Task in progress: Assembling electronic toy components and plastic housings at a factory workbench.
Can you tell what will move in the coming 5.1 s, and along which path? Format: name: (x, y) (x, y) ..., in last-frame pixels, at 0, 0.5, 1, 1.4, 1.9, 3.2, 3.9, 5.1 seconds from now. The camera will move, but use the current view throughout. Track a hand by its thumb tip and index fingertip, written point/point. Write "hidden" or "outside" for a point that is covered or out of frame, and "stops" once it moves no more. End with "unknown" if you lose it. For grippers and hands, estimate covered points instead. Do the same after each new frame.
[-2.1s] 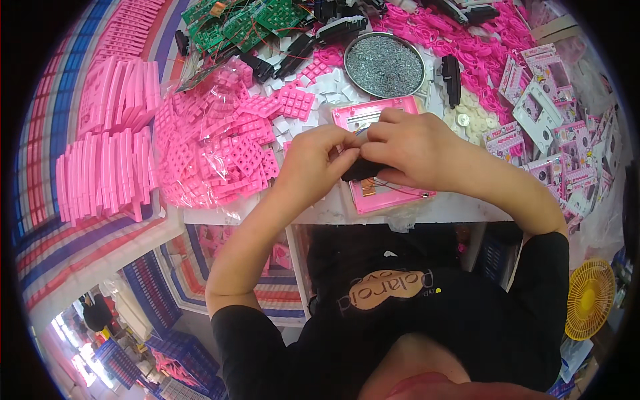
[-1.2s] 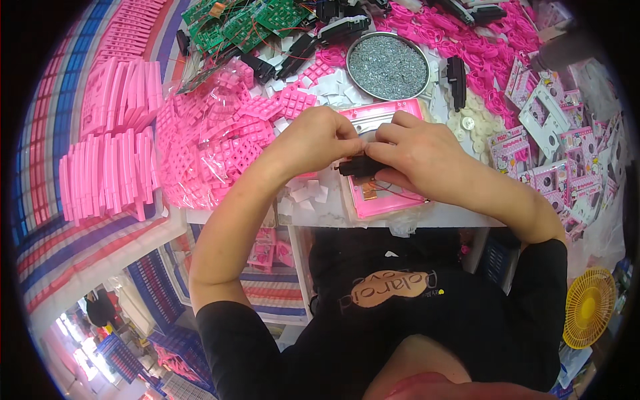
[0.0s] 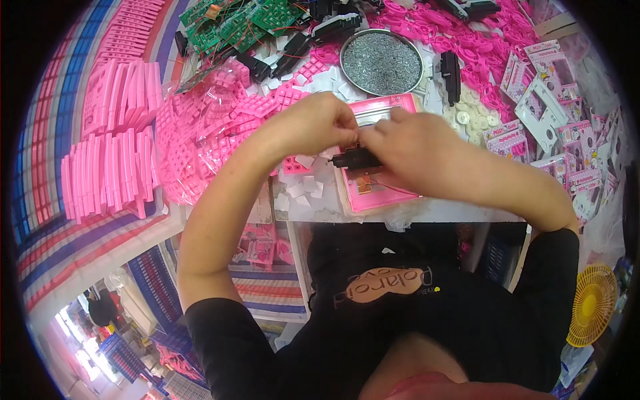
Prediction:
black and white roller mechanism: (362, 158) (368, 159) (383, 155) (381, 153) (370, 160) (377, 152) (373, 112) (376, 109)
gray electric screwdriver: (524, 16) (514, 11) (543, 133) (535, 143) (491, 110) outside hidden (532, 65)
left hand: (350, 133)/(348, 130) (379, 63)/(370, 60) (372, 164)/(374, 156) (372, 165)/(368, 163) (359, 177)/(345, 148) (364, 169)/(350, 135) (369, 159)/(357, 119) (378, 134)/(380, 128)
right hand: (380, 165)/(370, 136) outside (482, 161)/(456, 82) (423, 180)/(421, 110) (363, 138)/(371, 101) (401, 165)/(379, 133) (398, 122)/(392, 103) (426, 77)/(404, 8)

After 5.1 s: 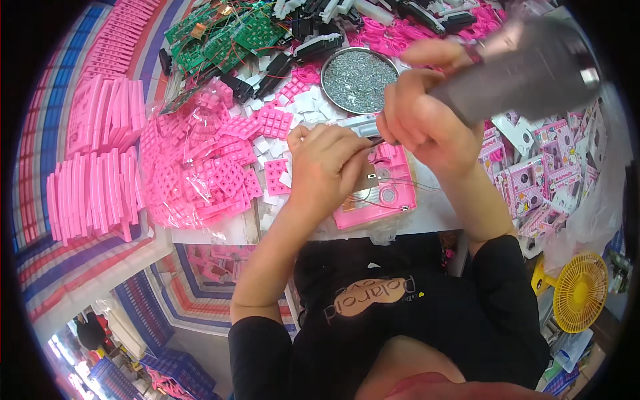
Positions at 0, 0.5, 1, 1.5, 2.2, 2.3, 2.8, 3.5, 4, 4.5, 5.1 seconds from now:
pink toy housing with circuit board: (371, 175) (371, 175) (371, 175) (255, 292) hidden hidden hidden hidden hidden hidden hidden
black and white roller mechanism: (360, 126) (366, 127) (294, 201) (234, 271) hidden hidden hidden hidden hidden hidden hidden
gray electric screwdriver: (510, 78) (503, 84) (417, 71) outside stops
pink toy housing panel: hidden hidden hidden hidden hidden hidden (79, 120) (364, 168) (311, 164) (359, 175) (337, 143)
Hello Kitty printed faceplate: hidden hidden hidden hidden hidden hidden hidden hidden (552, 149) (422, 172) (327, 164)
left hand: (362, 151)/(364, 145) (368, 144)/(364, 129) (363, 141)/(359, 121) (231, 285)/(223, 259) (379, 221)/(382, 187) (379, 226)/(380, 187) (102, 119)/(84, 123) (320, 208)/(269, 148) (281, 168)/(257, 126) (337, 179)/(348, 153) (333, 177)/(255, 138)
right hand: (411, 98)/(392, 31) (404, 94)/(401, 64) (356, 103)/(365, 90) (453, 93)/(456, 89) (383, 170)/(381, 161) (383, 170)/(379, 157) (387, 160)/(379, 149) (386, 170)/(365, 150) (560, 133)/(565, 119) (486, 157)/(476, 118) (365, 193)/(367, 139)

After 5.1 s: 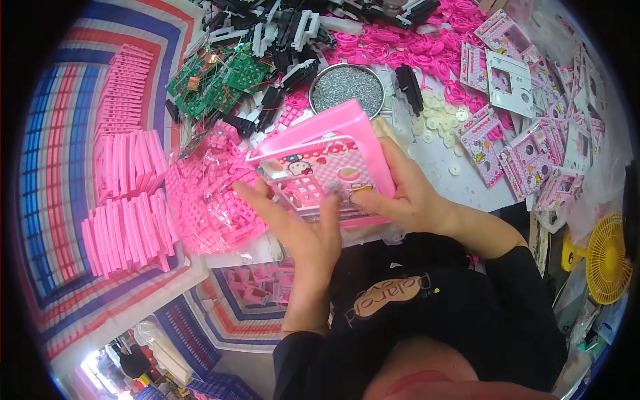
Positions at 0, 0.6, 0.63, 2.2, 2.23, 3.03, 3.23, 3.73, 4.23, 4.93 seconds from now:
pink toy housing panel: (325, 160) (331, 159) (330, 159) (315, 160) (316, 158) (328, 135) (352, 161) (368, 182) (365, 179) (360, 176)
Hello Kitty printed faceplate: (320, 180) (330, 182) (330, 181) (317, 174) (317, 172) (332, 150) hidden hidden hidden hidden
left hand: (329, 190)/(256, 169) (341, 189)/(267, 153) (341, 188)/(266, 153) (244, 172)/(266, 169) (246, 170)/(269, 172) (265, 163)/(278, 150) (304, 192)/(304, 174) (338, 220)/(342, 204) (345, 198)/(342, 184) (396, 219)/(398, 213)
right hand: (357, 199)/(353, 150) (364, 186)/(350, 140) (362, 190)/(349, 139) (376, 203)/(355, 167) (375, 203)/(355, 167) (384, 178)/(368, 148) (399, 143)/(381, 120) (399, 182)/(374, 144) (391, 170)/(368, 144) (424, 186)/(425, 180)

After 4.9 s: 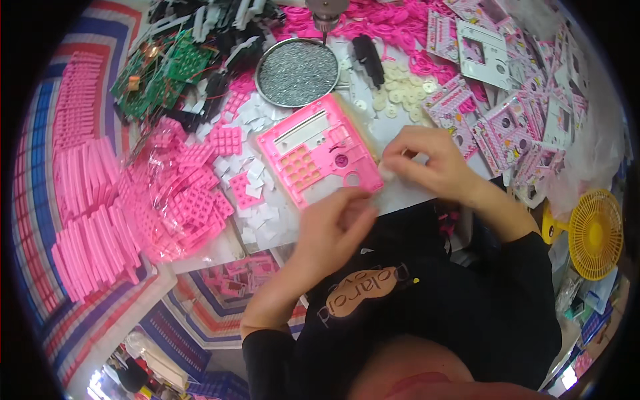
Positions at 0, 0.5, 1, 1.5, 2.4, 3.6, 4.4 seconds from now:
gray electric screwdriver: (326, 12) (326, 12) (326, 12) (326, 12) hidden (477, 114) (392, 92)
small white plastic disc: (386, 170) (358, 200) hidden hidden hidden (342, 160) hidden
left hand: (362, 204)/(364, 197) (363, 211)/(362, 209) (301, 76)/(291, 74) (298, 68)/(288, 73) (306, 169)/(296, 176) (349, 180)/(340, 174) (348, 181)/(352, 165)
right hand: (392, 166)/(393, 159) (363, 195)/(358, 187) (348, 153)/(344, 138) (354, 154)/(350, 143) (349, 151)/(347, 135) (370, 175)/(364, 131) (332, 161)/(321, 130)

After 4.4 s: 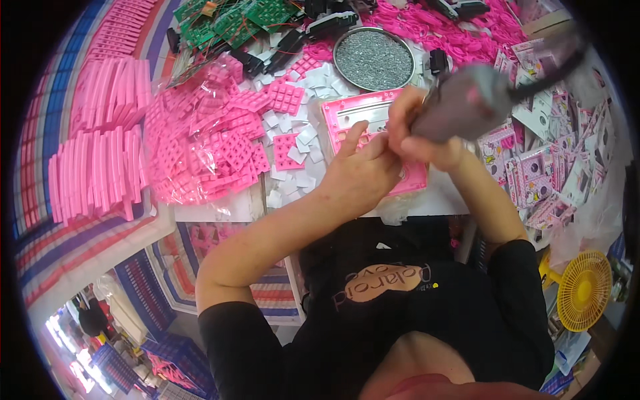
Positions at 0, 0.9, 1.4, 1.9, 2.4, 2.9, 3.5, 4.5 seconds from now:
gray electric screwdriver: (462, 105) hidden hidden (492, 18) stops
pink button keypad: hidden (367, 156) (355, 152) hidden hidden hidden (354, 146) (354, 146)
green and brown wired circuit board: hidden hidden hidden hidden (266, 10) outside (289, 125) (283, 140)
left hand: (388, 174)/(395, 161) (353, 162)/(352, 142) (340, 187)/(339, 170) (321, 176)/(319, 155) (275, 26)/(268, 41) (231, 6)/(224, 12) (276, 154)/(229, 132) (278, 159)/(275, 127)
right hand: (400, 146)/(393, 116) (362, 160)/(360, 127) (358, 146)/(353, 131) (365, 206)/(343, 148) unknown

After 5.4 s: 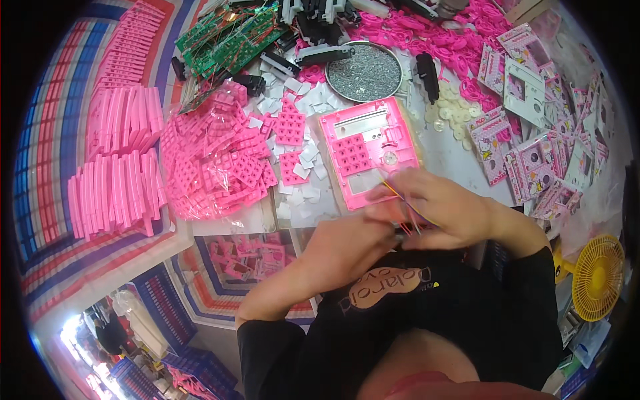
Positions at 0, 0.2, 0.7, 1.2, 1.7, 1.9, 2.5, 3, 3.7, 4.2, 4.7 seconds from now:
gray electric screwdriver: (452, 6) (452, 6) (452, 6) (452, 6) (452, 6) (452, 6) (452, 6) (450, 15) (446, 27) (460, 103) (454, 93)
green and brown wired circuit board: (398, 230) (374, 201) (364, 165) (352, 153) stops
left hand: (386, 241)/(400, 226) (364, 216)/(370, 206) (362, 224)/(359, 193) (366, 197)/(354, 167) (367, 202)/(358, 172) (358, 116)/(354, 106) (376, 60)/(359, 64) (353, 158)/(349, 160) (361, 167)/(358, 162) (366, 176)/(365, 174) (357, 168)/(352, 166)
right hand: (409, 255)/(374, 209) (381, 216)/(351, 193) (364, 156)/(354, 142) (354, 130)/(334, 98) (374, 193)/(363, 160) (374, 192)/(363, 161) (375, 190)/(361, 162) (376, 188)/(361, 159) (428, 23)/outside (382, 154)/(378, 121) (374, 133)/(373, 108)

